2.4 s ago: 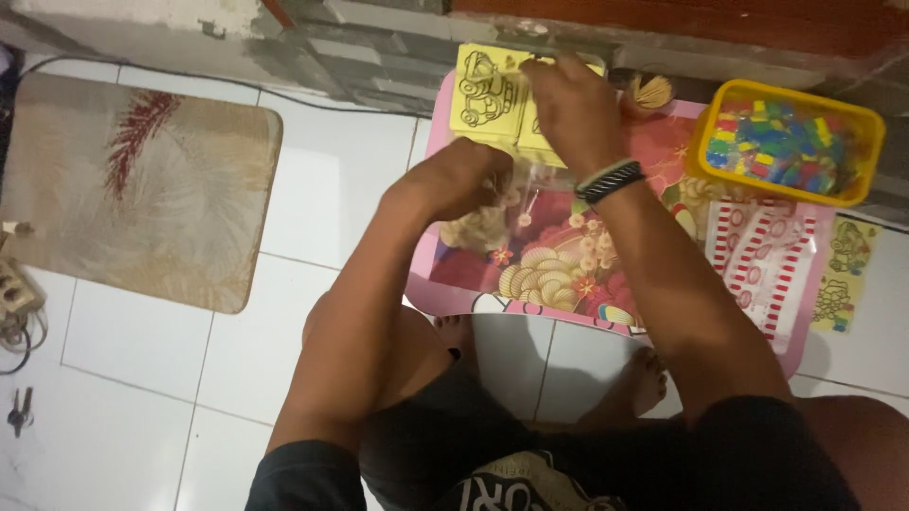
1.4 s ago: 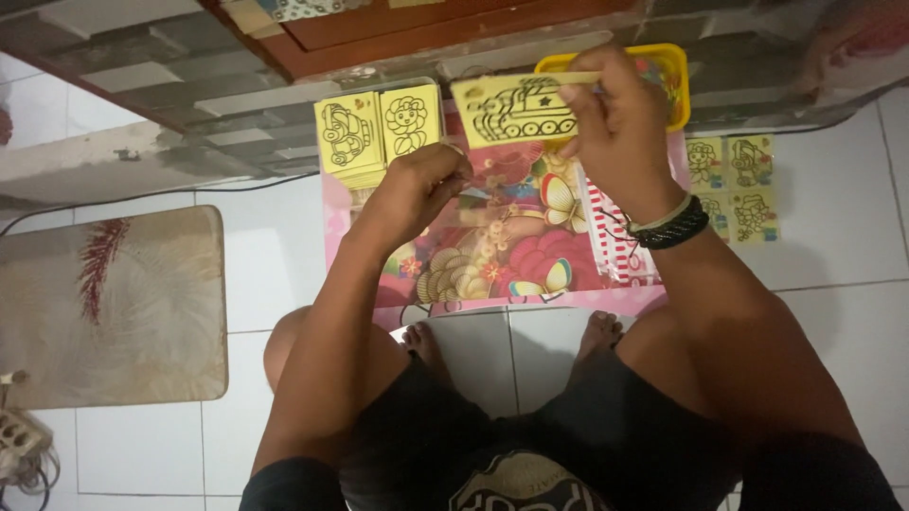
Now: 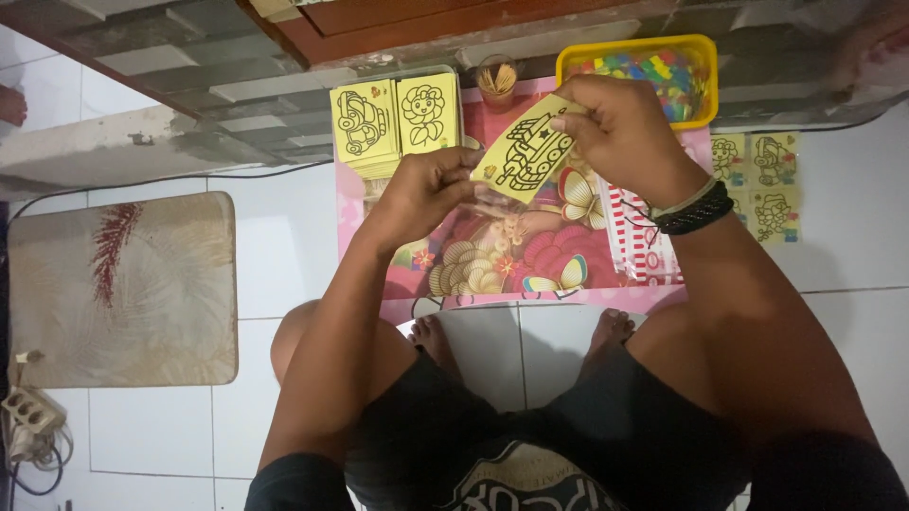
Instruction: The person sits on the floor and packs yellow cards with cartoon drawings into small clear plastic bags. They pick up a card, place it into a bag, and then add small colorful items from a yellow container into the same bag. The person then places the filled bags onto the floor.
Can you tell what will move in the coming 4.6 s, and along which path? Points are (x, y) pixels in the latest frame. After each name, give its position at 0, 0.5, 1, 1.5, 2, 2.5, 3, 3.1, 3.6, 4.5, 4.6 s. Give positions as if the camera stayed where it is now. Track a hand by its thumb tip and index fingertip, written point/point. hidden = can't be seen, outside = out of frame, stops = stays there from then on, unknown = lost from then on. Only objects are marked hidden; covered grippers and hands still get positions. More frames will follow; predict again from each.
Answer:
yellow card with tank drawing: (527, 148) (530, 157) (521, 157) (501, 160) (488, 191) (479, 210) (480, 211) (479, 215) (494, 228) (480, 198) (476, 197)
small clear plastic bag: (490, 207) (502, 209) (502, 201) (496, 178) (487, 180) (480, 185) (487, 189) (487, 193) (498, 204) (483, 170) (481, 169)
left hand: (484, 187)/(492, 169) (493, 161)/(492, 183) (489, 155)/(504, 158) (479, 157)/(492, 142) (478, 146)/(493, 134) (457, 127)/(471, 111) (482, 175)/(480, 106) (482, 174)/(489, 116) (481, 195)/(511, 148) (465, 166)/(464, 162) (464, 163)/(462, 159)
right hand: (557, 117)/(580, 128) (550, 124)/(555, 120) (538, 120)/(537, 103) (529, 115)/(526, 96) (499, 158)/(504, 155) (502, 177)/(500, 163) (527, 180)/(534, 158) (524, 186)/(529, 163) (513, 189)/(516, 175) (593, 109)/(573, 75) (589, 109)/(573, 79)

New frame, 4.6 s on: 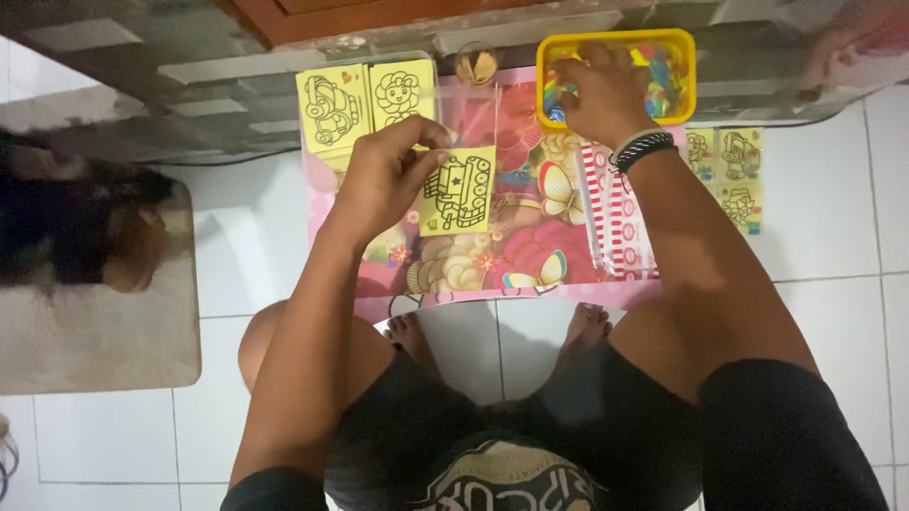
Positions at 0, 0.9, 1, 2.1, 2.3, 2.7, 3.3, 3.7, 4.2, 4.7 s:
yellow card with tank drawing: (457, 190) (466, 178) (467, 177) (471, 185) (476, 197) (474, 203) (471, 203) stops
small clear plastic bag: (462, 160) (462, 146) (463, 145) (470, 155) (480, 169) (479, 178) (475, 186) stops
small multicolored packet bundle: hidden (622, 29) (628, 32) (601, 32) (521, 103) (508, 147) (497, 157) (493, 174) (497, 163) (496, 176)
left hand: (444, 153)/(442, 150) (442, 136)/(436, 134) (445, 138)/(437, 139) (459, 146)/(460, 144) (468, 158)/(473, 156) (461, 165)/(471, 166) (470, 166)/(476, 168) (469, 166)/(471, 166) (470, 171)/(478, 172) (467, 164)/(472, 162)
right hand: (569, 97)/(552, 65) (605, 48)/outside (604, 49)/(618, 0) (608, 24)/(610, 17) (525, 78)/(538, 77) (508, 136)/(520, 131) (494, 148)/(497, 141) (499, 163)/(503, 155) (510, 142)/(507, 141) (503, 160)/(502, 154)

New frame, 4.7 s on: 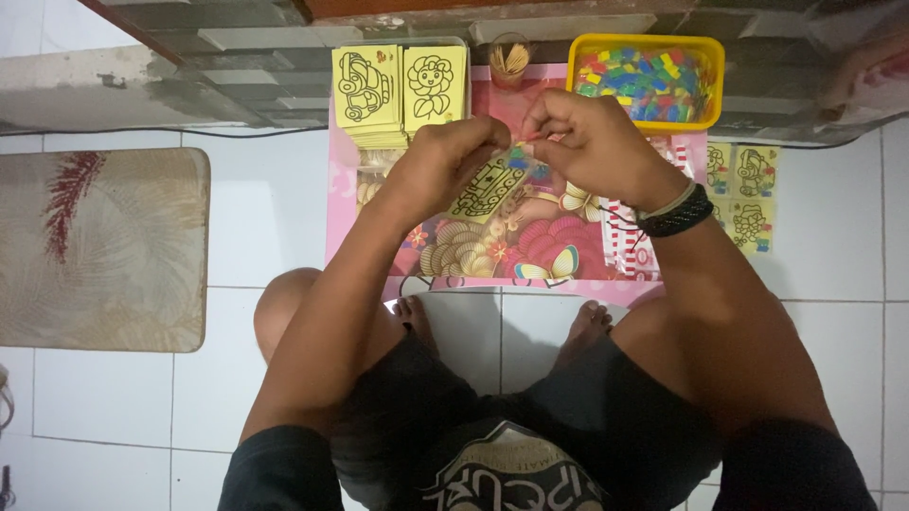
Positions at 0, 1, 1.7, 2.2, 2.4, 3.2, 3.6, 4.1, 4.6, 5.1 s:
yellow card with tank drawing: (490, 189) (504, 180) (497, 168) (400, 115) (395, 108) (391, 106) (402, 114) (402, 114) (404, 114) (473, 147)
small clear plastic bag: (498, 172) (507, 160) (502, 147) (403, 92) (397, 87) (393, 88) (406, 90) (404, 90) (410, 85) (479, 125)
small multicolored packet bundle: (524, 162) (517, 195) (502, 188) (411, 131) (403, 123) (392, 123) (408, 131) (407, 131) (410, 130) (481, 168)
wooden toothpick: hidden hidden hidden hidden hidden hidden hidden (511, 53) (544, 39) (603, 75)
left hand: (498, 148)/(502, 146) (496, 132)/(493, 126) (483, 122)/(489, 99) (385, 70)/(382, 49) (375, 66)/(376, 54) (379, 68)/(377, 53) (385, 72)/(385, 55) (378, 70)/(378, 56) (386, 66)/(381, 50) (463, 97)/(465, 81)
right hand: (531, 148)/(532, 142) (526, 134)/(534, 135) (540, 114)/(540, 110) (546, 64)/(538, 55) (534, 49)/(521, 44) (512, 58)/(527, 65) (526, 50)/(521, 48) (520, 51)/(520, 52) (547, 28)/(556, 14) (623, 51)/(635, 50)

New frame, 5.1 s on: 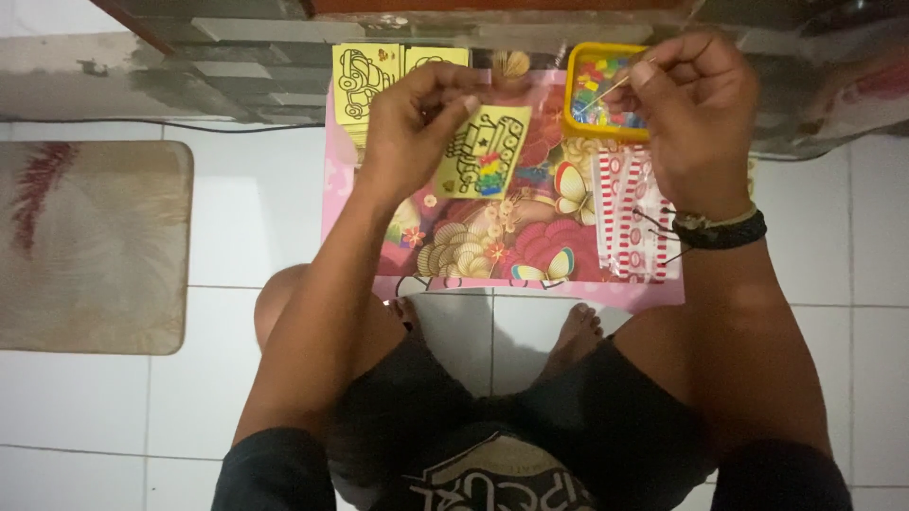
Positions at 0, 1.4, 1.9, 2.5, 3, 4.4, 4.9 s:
yellow card with tank drawing: (483, 152) (517, 183) (510, 185) (517, 180) (537, 111) (530, 115) (512, 99)
small clear plastic bag: (490, 131) (525, 165) (521, 163) (527, 158) (565, 104) (560, 113) (544, 99)
small multicolored packet bundle: (490, 173) (514, 198) (513, 202) (515, 205) (522, 147) (516, 149) (499, 139)
wooden toothpick: (614, 88) (539, 164) (533, 190) (540, 195) (552, 157) (538, 161) (532, 149)
left hand: (475, 103)/(478, 87) (517, 145)/(516, 130) (514, 144)/(514, 126) (519, 154)/(519, 124) (498, 119)/(501, 108) (509, 126)/(507, 105) (493, 116)/(479, 108)
right hand: (634, 65)/(645, 65) (556, 131)/(558, 131) (538, 156)/(544, 157) (558, 141)/(553, 152) (603, 114)/(604, 134) (575, 136)/(554, 146) (559, 161)/(566, 119)

